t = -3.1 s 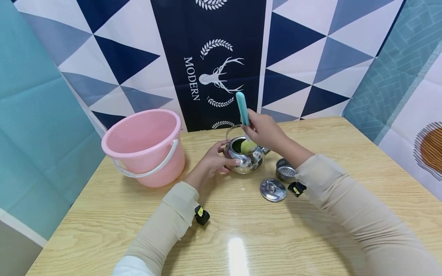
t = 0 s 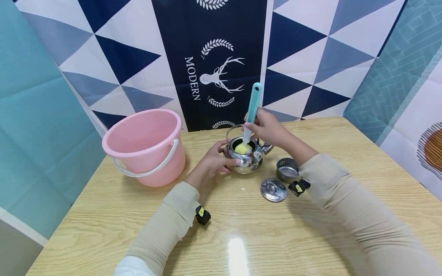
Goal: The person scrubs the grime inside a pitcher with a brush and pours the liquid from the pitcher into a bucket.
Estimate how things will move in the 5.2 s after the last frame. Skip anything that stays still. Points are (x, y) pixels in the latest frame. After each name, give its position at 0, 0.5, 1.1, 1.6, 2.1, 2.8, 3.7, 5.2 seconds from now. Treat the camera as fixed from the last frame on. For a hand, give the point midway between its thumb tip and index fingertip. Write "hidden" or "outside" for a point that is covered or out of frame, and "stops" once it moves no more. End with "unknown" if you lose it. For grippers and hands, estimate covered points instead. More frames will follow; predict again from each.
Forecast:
sponge brush with teal handle: (250, 121) (243, 128) (241, 131) (244, 127) (253, 126) (250, 122) (250, 124) (246, 129)
right hand: (253, 121) (247, 130) (243, 130) (246, 129) (255, 126) (253, 122) (252, 123) (249, 129)

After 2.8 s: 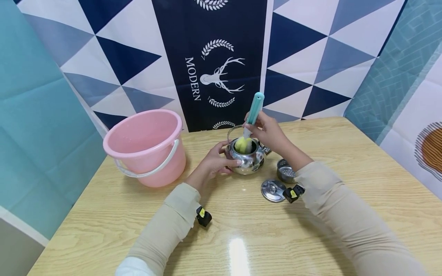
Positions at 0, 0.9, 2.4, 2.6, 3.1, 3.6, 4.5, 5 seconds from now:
sponge brush with teal handle: (251, 123) (250, 124) (246, 129) (245, 129) (247, 129) (258, 123) (278, 115) (275, 123)
right hand: (253, 122) (252, 123) (249, 129) (247, 129) (248, 129) (261, 121) (282, 111) (281, 118)

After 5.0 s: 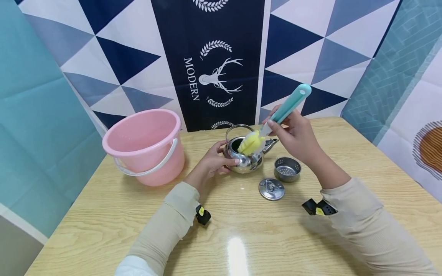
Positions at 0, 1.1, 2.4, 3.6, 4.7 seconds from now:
sponge brush with teal handle: (271, 123) (297, 115) (340, 152) (339, 156) (339, 156)
left hand: (241, 151) (241, 150) (241, 150) (241, 149) (237, 140)
right hand: (278, 117) (312, 104) (356, 153) (296, 139) (265, 141)

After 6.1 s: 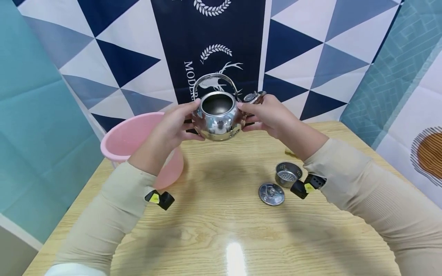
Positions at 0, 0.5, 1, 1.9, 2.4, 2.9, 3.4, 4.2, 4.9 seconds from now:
stainless steel teapot pitcher: (218, 117) (198, 108) (179, 99) (160, 94) (154, 93) (150, 94) (147, 93) (147, 92) (144, 88)
left hand: (208, 103) (184, 89) (163, 80) (145, 87) (142, 94) (136, 98) (134, 97) (136, 99) (136, 96)
right hand: (247, 106) (225, 99) (210, 91) (196, 80) (187, 83) (184, 87) (183, 86) (181, 86) (180, 83)

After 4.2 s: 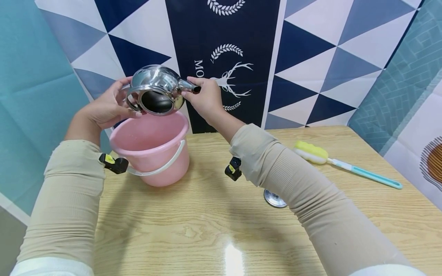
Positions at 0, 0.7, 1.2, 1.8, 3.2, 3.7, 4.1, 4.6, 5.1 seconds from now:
stainless steel teapot pitcher: (157, 90) (155, 85) (154, 84) (152, 81) (151, 80) (151, 80) (151, 80) (153, 78) (154, 78)
left hand: (147, 97) (146, 93) (145, 92) (143, 89) stops

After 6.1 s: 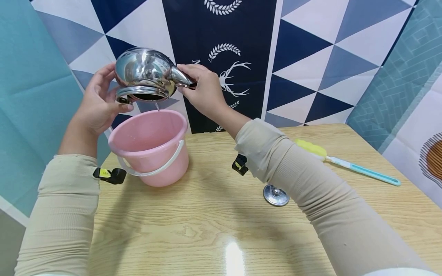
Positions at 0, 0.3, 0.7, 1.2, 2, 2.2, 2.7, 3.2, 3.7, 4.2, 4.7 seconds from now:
stainless steel teapot pitcher: (145, 74) (143, 72) (142, 72) (143, 72) (143, 72) (143, 72) (143, 75) (144, 79) (143, 81) (142, 86) (151, 95)
left hand: (134, 84) (132, 82) (131, 82) (131, 83) (132, 83) (132, 84) (132, 90) (134, 90) (134, 92) (131, 100) (139, 105)
right hand: (185, 76) (182, 74) (182, 74) (183, 74) (186, 74) (187, 75) (184, 77) (183, 81) (183, 84) (183, 85) (186, 95)

